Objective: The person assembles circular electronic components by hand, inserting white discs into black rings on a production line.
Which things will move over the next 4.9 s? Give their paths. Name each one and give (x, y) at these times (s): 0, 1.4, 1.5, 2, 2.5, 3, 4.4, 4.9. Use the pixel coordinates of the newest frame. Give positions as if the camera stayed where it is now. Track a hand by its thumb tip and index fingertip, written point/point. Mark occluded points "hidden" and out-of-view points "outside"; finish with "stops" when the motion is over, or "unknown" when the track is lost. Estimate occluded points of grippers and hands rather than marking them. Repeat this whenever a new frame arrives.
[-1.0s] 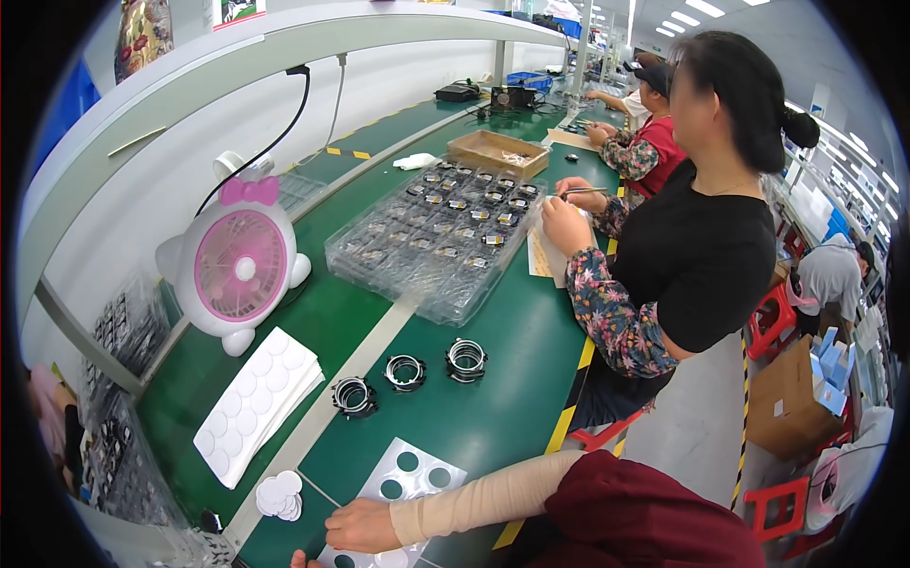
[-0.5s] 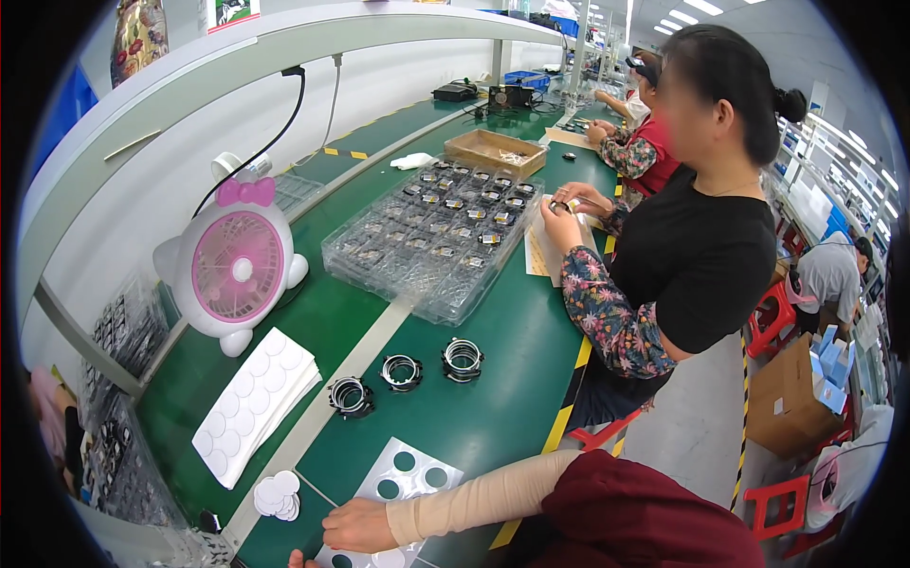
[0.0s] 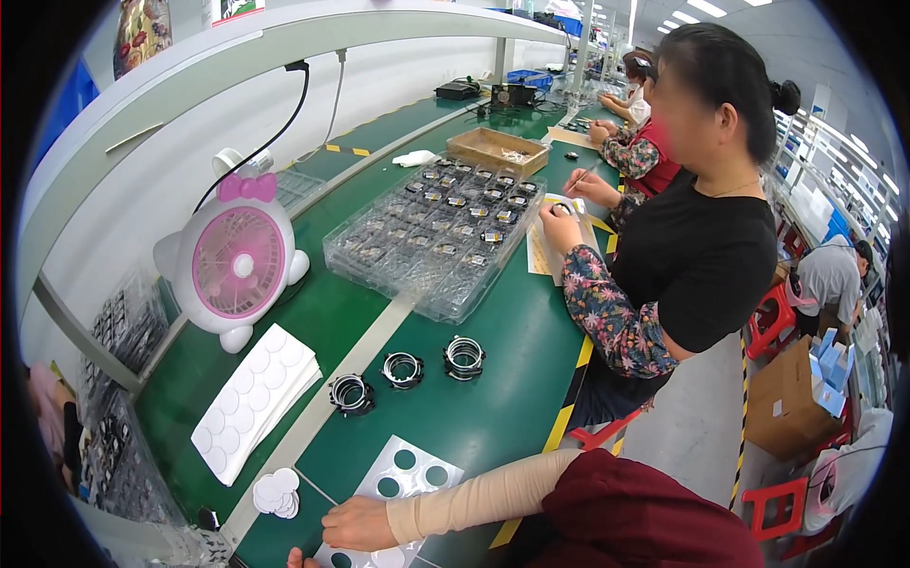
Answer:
white backing sheet with round holes: (391, 508) (391, 508) (369, 515) (318, 490) (266, 426) (239, 417) (237, 402) (237, 402)
left hand: (291, 564)/(297, 548) outside outside outside/(267, 548) (199, 471)/(208, 471) (195, 454)/(175, 447) (393, 517)/(386, 514) (388, 510)/(385, 508)
right hand: (338, 544)/(344, 540) (355, 553)/(331, 544) (361, 556)/(326, 542) (309, 519)/(281, 517) (286, 475)/(260, 474) (253, 428)/(233, 416) (314, 453)/(290, 458) (401, 12)/outside

